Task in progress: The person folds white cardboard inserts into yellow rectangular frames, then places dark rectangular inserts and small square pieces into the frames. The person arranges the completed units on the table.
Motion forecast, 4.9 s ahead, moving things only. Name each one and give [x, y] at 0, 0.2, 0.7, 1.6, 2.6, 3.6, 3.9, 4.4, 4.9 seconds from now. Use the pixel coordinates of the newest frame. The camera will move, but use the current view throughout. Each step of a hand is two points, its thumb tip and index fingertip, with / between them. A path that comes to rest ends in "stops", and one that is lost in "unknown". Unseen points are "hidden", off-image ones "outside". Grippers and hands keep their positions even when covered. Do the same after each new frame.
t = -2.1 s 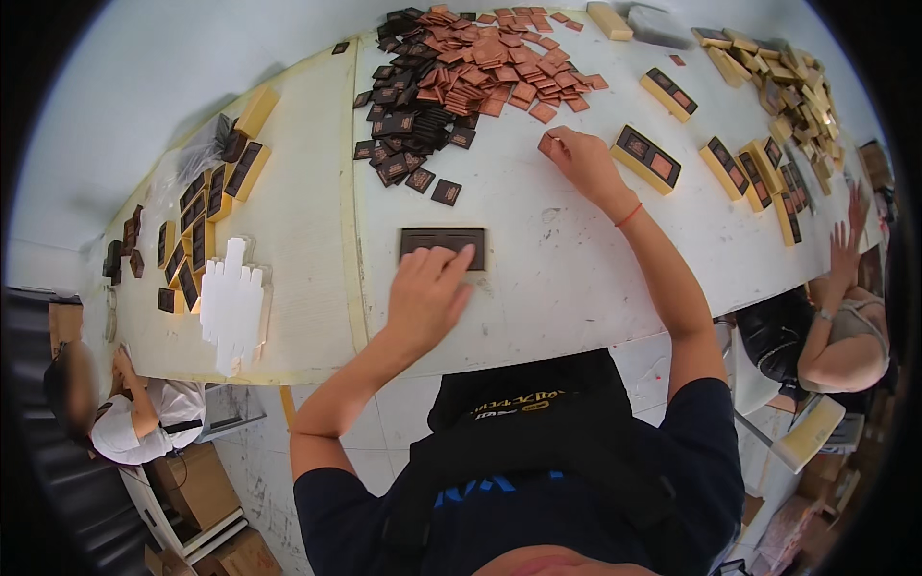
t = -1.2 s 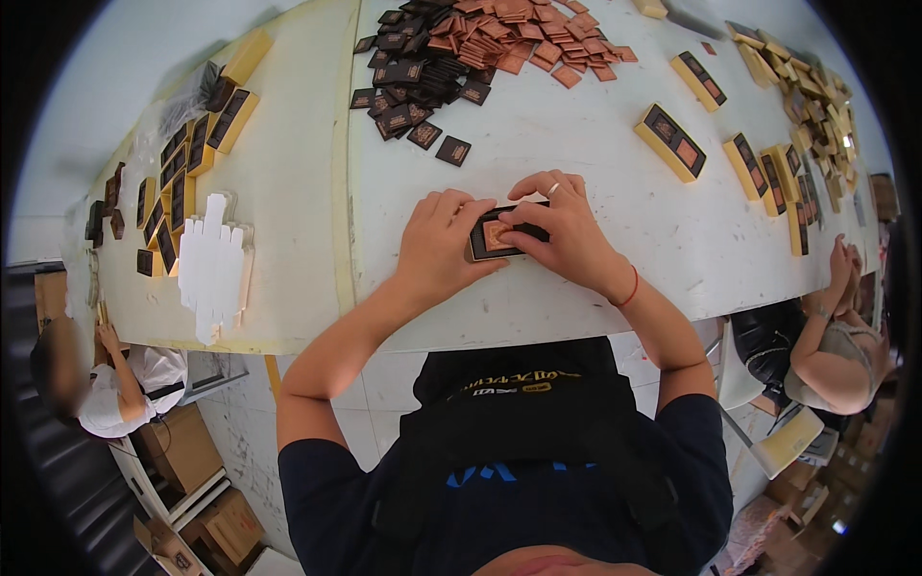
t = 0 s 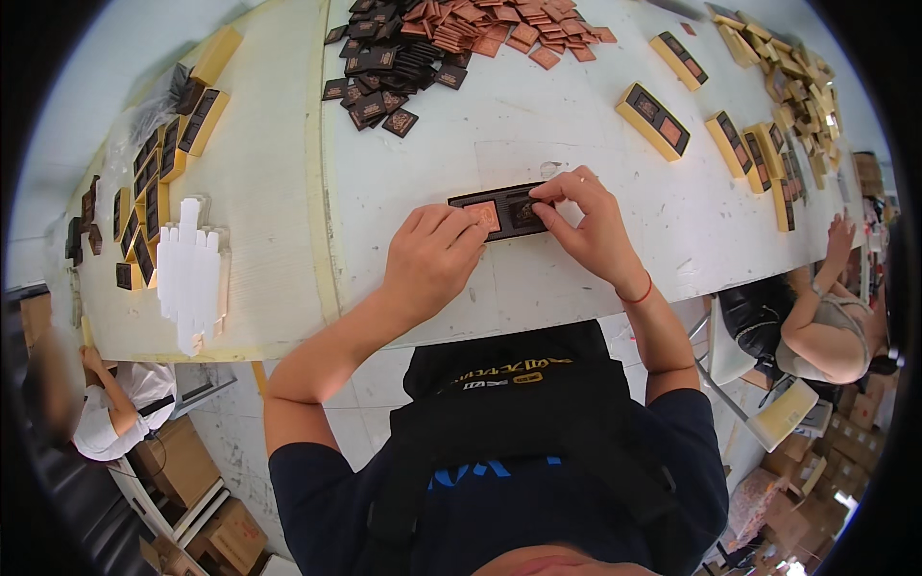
yellow box with dark insert: [498, 213] [500, 212] [619, 131] [651, 104] stops
yellow box with dark insert: [173, 147] [173, 147] [173, 147] [386, 204] [468, 239] stops
yellow box with dark insert: [203, 121] [203, 121] [203, 121] [203, 121] [215, 103] [452, 170] stops
copper square piece: [481, 217] [482, 217] [606, 122] [642, 88] stops
dark square piece: [524, 212] [522, 209] [634, 138] [666, 111] stops
dark square piece: [401, 122] [401, 122] [401, 122] [403, 119] [450, 249] stops
dark square piece: hidden hidden hidden hidden hidden [481, 161] [480, 167] [506, 213] hidden
left hand: [474, 248]/[483, 229] [478, 249]/[481, 231] [187, 176]/[141, 179] [392, 234]/[353, 162] [228, 122]/[195, 118] [439, 215]/[411, 151] [436, 212]/[413, 155] [439, 212]/[416, 160] [437, 215]/[417, 164]
right hand: [542, 213]/[540, 199] [534, 227]/[518, 213] [629, 156]/[631, 134] [400, 130]/[407, 103] [477, 268]/[458, 249] [486, 150]/[473, 142] [491, 158]/[468, 146] [518, 203]/[508, 186] [541, 57]/[553, 52]

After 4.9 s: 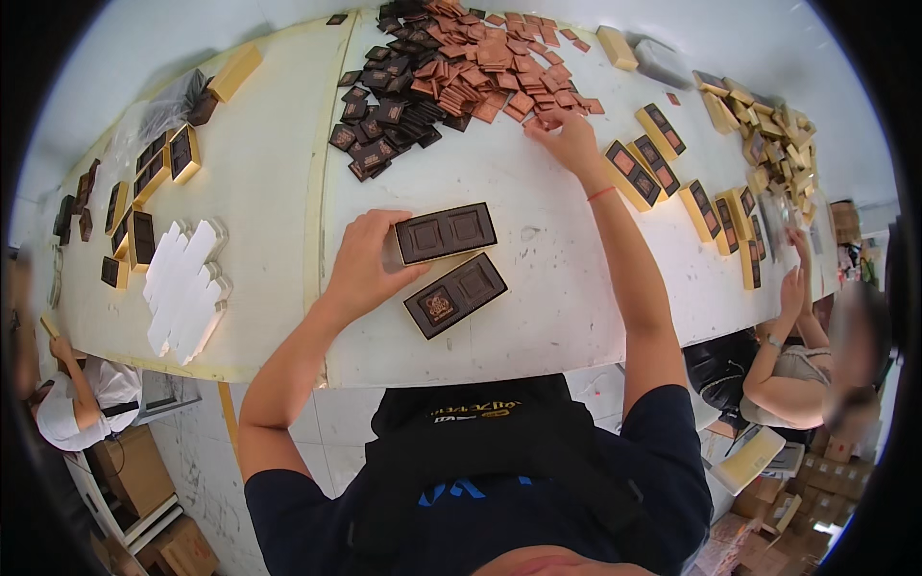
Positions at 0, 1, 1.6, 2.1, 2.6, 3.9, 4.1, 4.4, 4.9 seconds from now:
yellow box with dark insert: [455, 294] [466, 303] [474, 309] [468, 311] [468, 311] [468, 311] [464, 310] [521, 277] [619, 211]
yellow box with dark insert: [445, 232] [444, 235] [437, 238] [448, 235] [449, 235] [450, 236] [452, 237] [509, 220] [626, 177]
yellow box with dark insert: [141, 239] [141, 239] [141, 239] [141, 239] [141, 239] [141, 239] [141, 239] [145, 231] [370, 237]
dark square piece: [436, 305] [450, 317] [448, 314] [447, 311] [447, 311] [447, 311] [446, 310] [504, 280] [613, 194]
dark square piece: hidden hidden [486, 231] [486, 224] [472, 228] hidden hidden hidden [639, 189]
copper square piece: [539, 125] [496, 277] [570, 247] [630, 223] stops
copper square piece: hidden hidden hidden hidden [481, 105] [429, 241] [429, 242] [518, 202] [622, 162]
left hand: [422, 268]/[410, 218] [458, 321]/[453, 261] [476, 345]/[499, 301] [442, 270]/[431, 216] [439, 270]/[435, 217] [444, 269]/[419, 192] [431, 268]/[414, 189] [172, 200]/[145, 199] [330, 238]/[333, 211]
right hand: [534, 126]/[545, 121] [507, 251]/[505, 245] [479, 221]/[448, 204] [487, 236]/[462, 219] [490, 101]/[485, 84] [450, 247]/[415, 223] [452, 325]/[433, 235] [501, 299]/[486, 226] [500, 146]/[505, 115]

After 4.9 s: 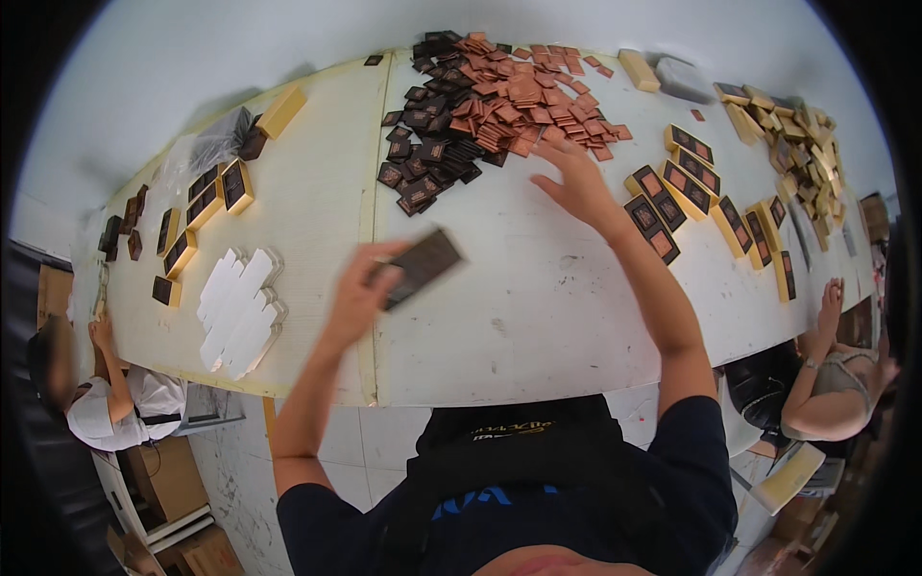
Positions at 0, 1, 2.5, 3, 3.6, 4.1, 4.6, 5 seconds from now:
yellow box with dark insert: [418, 268] [481, 286] [484, 287] [483, 289] [568, 263] [647, 200] stops
yellow box with dark insert: [236, 186] [236, 186] [236, 186] [236, 186] [236, 186] [239, 172] [498, 306] [516, 301]
copper square piece: hidden [511, 257] [461, 292] [461, 291] [549, 259] [644, 184] stops
dark square piece: hidden hidden [511, 233] [501, 286] [581, 264] [655, 211] stops
dark square piece: hidden hidden [489, 237] [489, 237] [489, 237] [489, 237] [513, 248] [502, 302]
left hand: [380, 269]/[383, 244] [467, 318]/[461, 268] [479, 318]/[473, 265] [477, 318]/[473, 264] [299, 217]/[272, 190] [253, 190]/[224, 187] [462, 340]/[468, 290] [482, 329]/[493, 278]
right hand: [535, 178]/[537, 149] [519, 261]/[511, 241] [524, 248]/[522, 241] [519, 309]/[513, 290] [587, 284]/[578, 256] [545, 246]/[533, 217] [521, 244]/[508, 238] [516, 299]/[500, 289]

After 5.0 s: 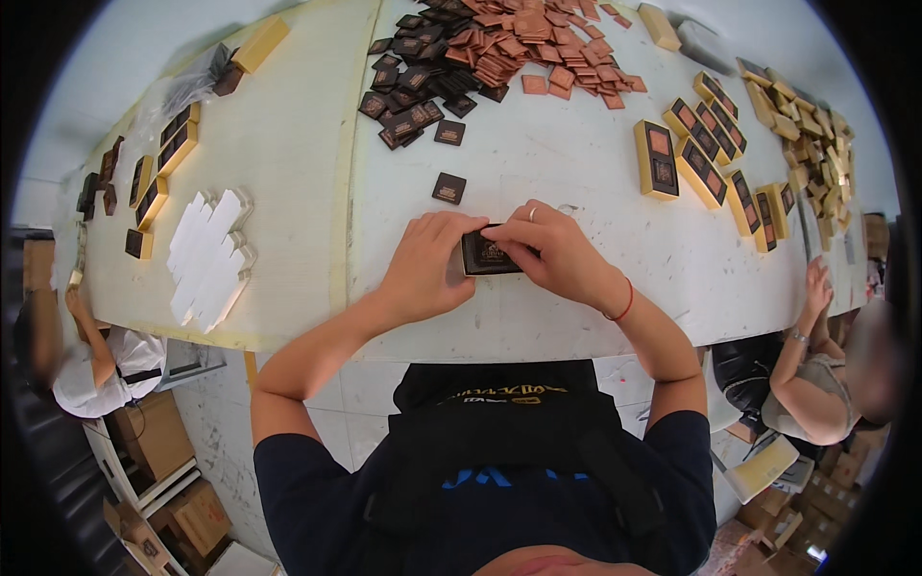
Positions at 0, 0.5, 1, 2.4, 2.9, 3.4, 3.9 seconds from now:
yellow box with dark insert: [509, 249] [518, 248] [516, 248] [520, 247] [616, 185] [642, 171] [642, 171]
yellow box with dark insert: [179, 147] [179, 147] [179, 147] [179, 147] [179, 147] [203, 131] [446, 236]
yellow box with dark insert: [177, 124] [177, 124] [177, 124] [177, 124] [177, 124] [196, 114] [437, 170]
dark square piece: [491, 249] [497, 253] [496, 251] [500, 250] [609, 177] [636, 156] [636, 156]
copper square piece: [534, 85] [534, 85] [545, 136] [540, 246] [634, 196] [657, 183] [657, 183]
dark square piece: [448, 189] [448, 189] [448, 189] [448, 189] [448, 189] [448, 189] [441, 110]
left hand: [467, 276]/[483, 221] [469, 285]/[489, 256] [478, 284]/[491, 255] [481, 284]/[496, 253] [209, 136]/[186, 123] [221, 125]/[207, 116] [449, 252]/[425, 186]
right hand: [507, 246]/[490, 234] [530, 124]/[527, 111] [546, 149]/[545, 132] [541, 257]/[538, 234] [631, 213]/[638, 185] [415, 204]/[401, 141] [439, 114]/[426, 100]

